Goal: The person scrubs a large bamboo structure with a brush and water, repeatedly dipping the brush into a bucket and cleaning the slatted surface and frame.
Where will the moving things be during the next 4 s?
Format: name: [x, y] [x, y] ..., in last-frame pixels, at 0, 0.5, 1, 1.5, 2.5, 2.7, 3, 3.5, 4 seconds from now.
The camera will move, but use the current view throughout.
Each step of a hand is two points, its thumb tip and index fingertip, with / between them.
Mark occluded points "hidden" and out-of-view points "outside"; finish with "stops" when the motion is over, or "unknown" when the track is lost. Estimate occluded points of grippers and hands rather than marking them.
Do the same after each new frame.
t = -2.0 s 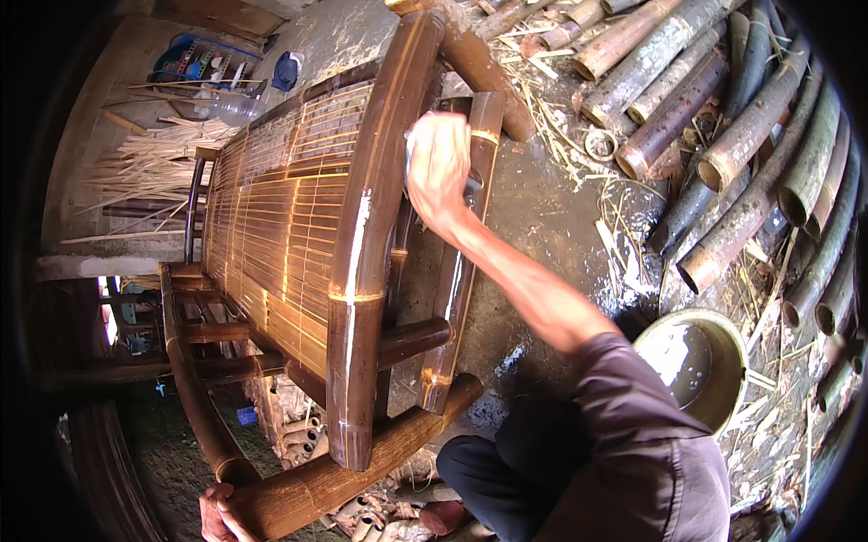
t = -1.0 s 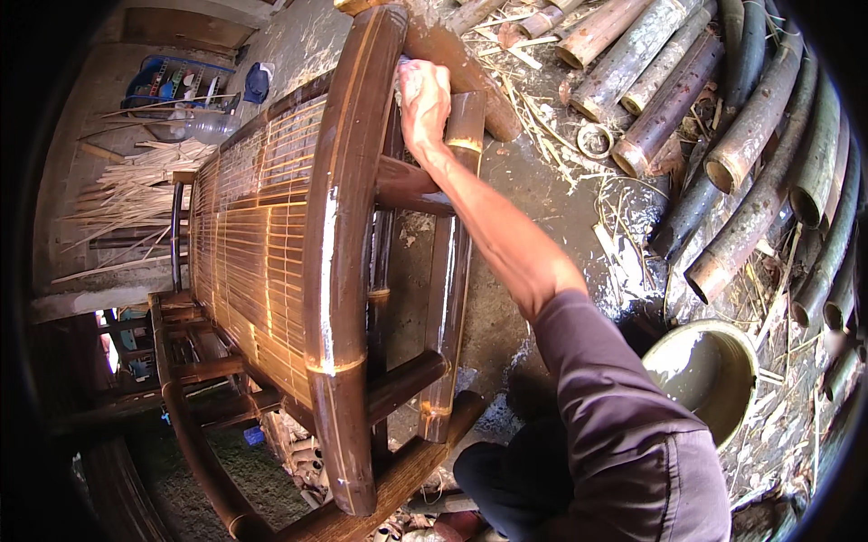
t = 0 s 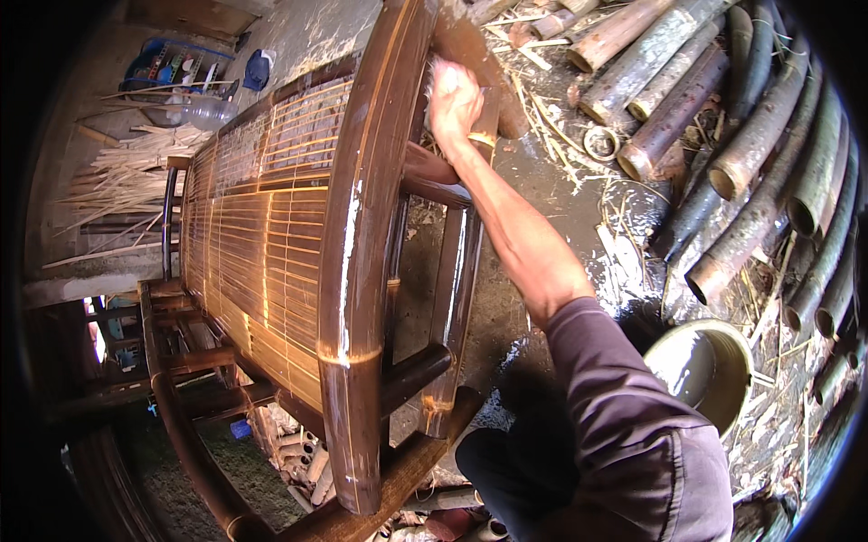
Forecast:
scrub brush: [434, 84] [413, 134] [431, 118] [442, 256] [494, 130] [491, 177] [454, 209] [436, 398] [442, 357]
left hand: outside outside outside outside outside outside outside outside/[236, 541] outside/[231, 529]
right hand: [441, 83]/[446, 85] [412, 111]/[415, 111] [426, 127]/[432, 127] [429, 222]/[426, 213] [501, 127]/[501, 119] [489, 201]/[491, 192] [444, 257]/[446, 244] [447, 396]/[435, 388] [459, 361]/[449, 348]

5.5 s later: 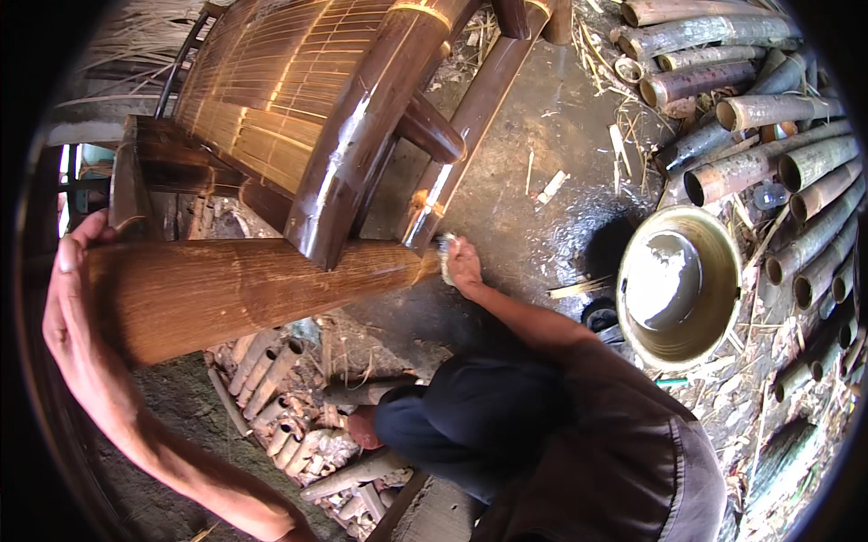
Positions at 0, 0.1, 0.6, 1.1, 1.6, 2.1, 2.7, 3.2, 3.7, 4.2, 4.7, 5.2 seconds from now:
scrub brush: [446, 257] [419, 284] [498, 253] [625, 280] [296, 148] outside [502, 116] [455, 90] [446, 163] [330, 262] [97, 265] [327, 284]
left hand: [62, 249]/[91, 223] [67, 244]/[95, 224] [87, 234]/[114, 222] unknown
right hand: [437, 249]/[438, 250] [422, 258]/[425, 258] [511, 241]/[509, 235] [642, 244]/[628, 246] [305, 152]/[313, 133] outside [512, 96]/[513, 96] [444, 115]/[451, 112] [453, 165]/[452, 164] [341, 299]/[342, 288] [150, 322]/[122, 331] [326, 294]/[313, 263]

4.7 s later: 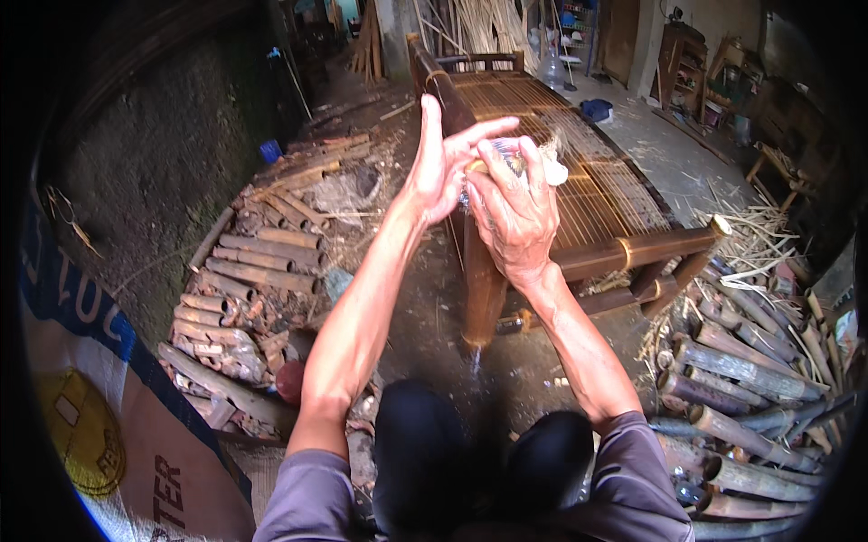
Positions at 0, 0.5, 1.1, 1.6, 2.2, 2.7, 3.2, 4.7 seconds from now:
scrub brush: [513, 168] [485, 296] [459, 354] [482, 359] [467, 345] [488, 308] [515, 323] hidden
left hand: [423, 102]/[516, 128] [501, 112]/[528, 137] [491, 128]/[480, 113] [498, 127]/[482, 107] [447, 121]/[469, 130] [449, 115]/[473, 125] [508, 163]/[500, 160] [482, 180]/[470, 182]
right hand: [478, 206]/[477, 189] [474, 299]/[497, 282] [464, 358]/[467, 354] [497, 356]/[493, 352] [482, 343]/[483, 339] [496, 305]/[486, 302] [537, 319]/[526, 315] [623, 481]/[620, 483]

